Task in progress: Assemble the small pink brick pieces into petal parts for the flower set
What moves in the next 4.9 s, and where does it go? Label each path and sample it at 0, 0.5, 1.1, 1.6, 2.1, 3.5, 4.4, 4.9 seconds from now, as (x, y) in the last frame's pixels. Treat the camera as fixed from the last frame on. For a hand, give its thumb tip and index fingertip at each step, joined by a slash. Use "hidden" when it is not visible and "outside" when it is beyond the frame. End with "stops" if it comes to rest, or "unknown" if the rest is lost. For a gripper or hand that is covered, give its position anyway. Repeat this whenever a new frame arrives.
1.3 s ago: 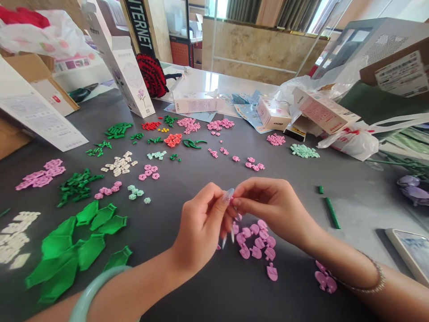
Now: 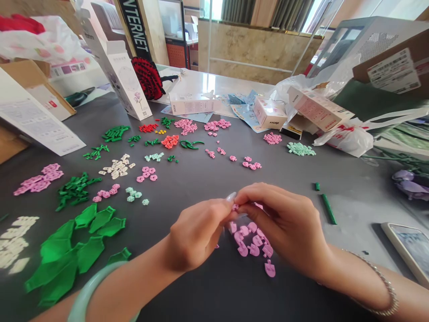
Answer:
pink petal brick: (235, 207) (235, 207) (234, 206) (235, 208) (234, 207) (237, 208) (237, 214) (239, 218)
left hand: (226, 214)/(237, 216) (223, 215)/(237, 215) (234, 212)/(234, 216) (233, 213)/(238, 219) (231, 210)/(232, 222) (233, 212)/(232, 226) (238, 225)/(241, 236) (238, 222)/(232, 232)
right hand: (244, 202)/(236, 209) (244, 204)/(235, 208) (246, 209)/(240, 212) (244, 208)/(238, 215) (241, 205)/(234, 213) (245, 205)/(237, 211) (258, 221)/(242, 218) (254, 217)/(242, 225)

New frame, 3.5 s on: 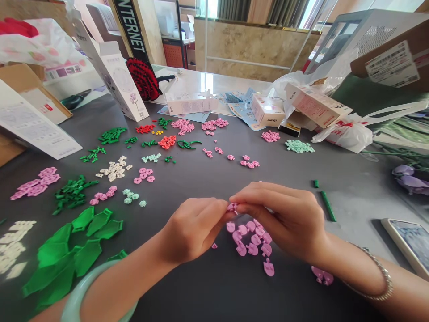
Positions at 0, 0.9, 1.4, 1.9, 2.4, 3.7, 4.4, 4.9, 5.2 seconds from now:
pink petal brick: (233, 207) (232, 214) (234, 218) (236, 217) (229, 211) (229, 211) (231, 213) (231, 214) (233, 217)
left hand: (228, 212)/(228, 226) (232, 226)/(236, 237) (233, 222)/(228, 232) (230, 221)/(228, 233) (234, 221)/(230, 223) (229, 218)/(223, 231) (234, 219)/(224, 230) (236, 223)/(227, 232) (237, 228)/(225, 240)
right hand: (240, 204)/(232, 211) (253, 221)/(237, 218) (249, 217)/(236, 225) (249, 214)/(238, 226) (239, 212)/(233, 217) (239, 214)/(234, 220) (243, 214)/(236, 220) (240, 214)/(236, 219) (240, 219)/(230, 220)

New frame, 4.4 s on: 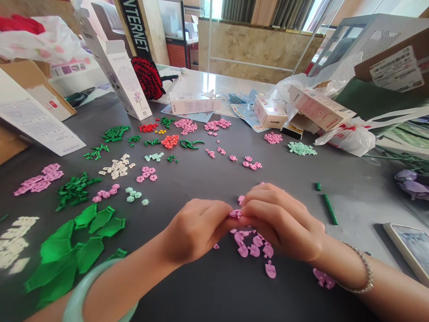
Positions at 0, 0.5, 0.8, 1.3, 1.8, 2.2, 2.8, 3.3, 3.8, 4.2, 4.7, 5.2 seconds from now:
pink petal brick: (235, 214) (236, 214) (238, 217) (237, 220) (237, 220) (234, 215) (211, 181) (215, 185) (216, 187) (215, 189) (218, 192) (225, 198)
tiny pink connector piece: (217, 246) (217, 246) (217, 246) (217, 246) (217, 246) (217, 246) (217, 246) (226, 227) (235, 208) (231, 206) (235, 212) (233, 204)
left hand: (239, 220)/(227, 230) (241, 224)/(230, 233) (242, 229)/(229, 240) (239, 226)/(230, 230) (236, 224)/(222, 232) (238, 225)/(220, 237) (212, 186)/(216, 213) (215, 188)/(217, 216) (208, 187)/(216, 210) (208, 188)/(217, 215) (211, 193)/(220, 217) (215, 201)/(221, 229)
right hand: (248, 215)/(241, 220) (245, 215)/(241, 220) (245, 220)/(235, 221) (246, 223)/(237, 224) (248, 221)/(235, 226) (248, 218)/(235, 227) (227, 223)/(228, 229) (220, 243)/(229, 254) (245, 210)/(240, 214) (247, 206)/(232, 212) (243, 209)/(239, 207) (240, 210)/(238, 207)

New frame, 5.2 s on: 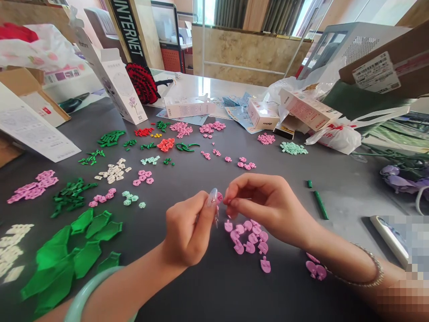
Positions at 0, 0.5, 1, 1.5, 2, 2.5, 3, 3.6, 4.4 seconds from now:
pink petal brick: (219, 197) (226, 203) (227, 207) (227, 208) (227, 204) (228, 195) stops
left hand: (209, 200)/(215, 226) (219, 206)/(217, 234) (221, 210)/(219, 239) (221, 211)/(219, 237) (220, 207)/(221, 234) (210, 187)/(208, 210) (215, 192)/(207, 214) stops
right hand: (233, 207)/(230, 205) (233, 212)/(236, 207) (230, 213)/(230, 217) (228, 215)/(230, 219) (225, 205)/(226, 213) (229, 194)/(233, 202) (234, 190)/(231, 196) (267, 178)/(261, 185) (255, 197)/(260, 199)

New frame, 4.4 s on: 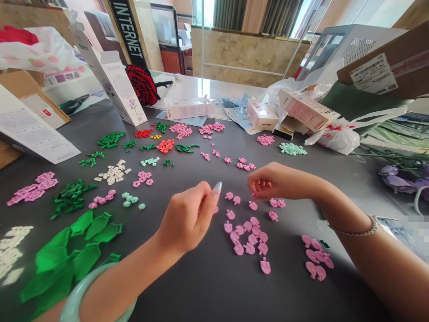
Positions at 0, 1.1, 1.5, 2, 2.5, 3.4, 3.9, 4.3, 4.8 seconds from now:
tiny pink connector piece: hidden hidden hidden (219, 175) (232, 182) (218, 194) stops
left hand: (215, 193)/(208, 216) (215, 191)/(211, 213) (210, 188)/(210, 211) (212, 186)/(216, 198) (219, 188)/(222, 203) (212, 185)/(211, 206) (215, 187)/(213, 208) (216, 190)/(212, 213) (211, 187)/(212, 213)
right hand: (255, 198)/(259, 200) (222, 156)/(216, 158) (222, 159)/(217, 164) (227, 178)/(224, 184) (240, 187)/(239, 193) (223, 199)/(226, 198) (226, 200)/(223, 201) (223, 201)/(226, 203) (219, 199)/(218, 203)

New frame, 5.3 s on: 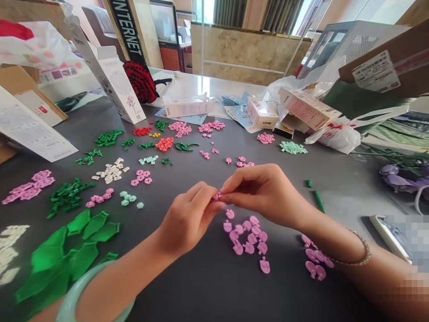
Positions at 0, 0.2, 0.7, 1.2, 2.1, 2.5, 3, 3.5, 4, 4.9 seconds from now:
pink petal brick: (217, 196) (219, 198) (221, 199) (223, 201) (222, 199) (222, 200) (224, 201) (223, 200) (222, 200) (223, 203)
left hand: (220, 200)/(217, 210) (222, 204)/(217, 211) (226, 206)/(219, 214) (227, 207)/(217, 213) (224, 201)/(217, 213) (226, 204)/(214, 216) (228, 206)/(216, 214) (228, 205)/(214, 214) (227, 205)/(213, 214) (223, 202)/(219, 220)
right hand: (219, 202)/(225, 204) (220, 203)/(225, 205) (222, 205)/(227, 205) (227, 202)/(228, 208) (230, 196)/(227, 206) (229, 197)/(225, 207) (229, 198)/(226, 209) (229, 199)/(226, 208) (224, 196)/(222, 205) (225, 172)/(225, 183)

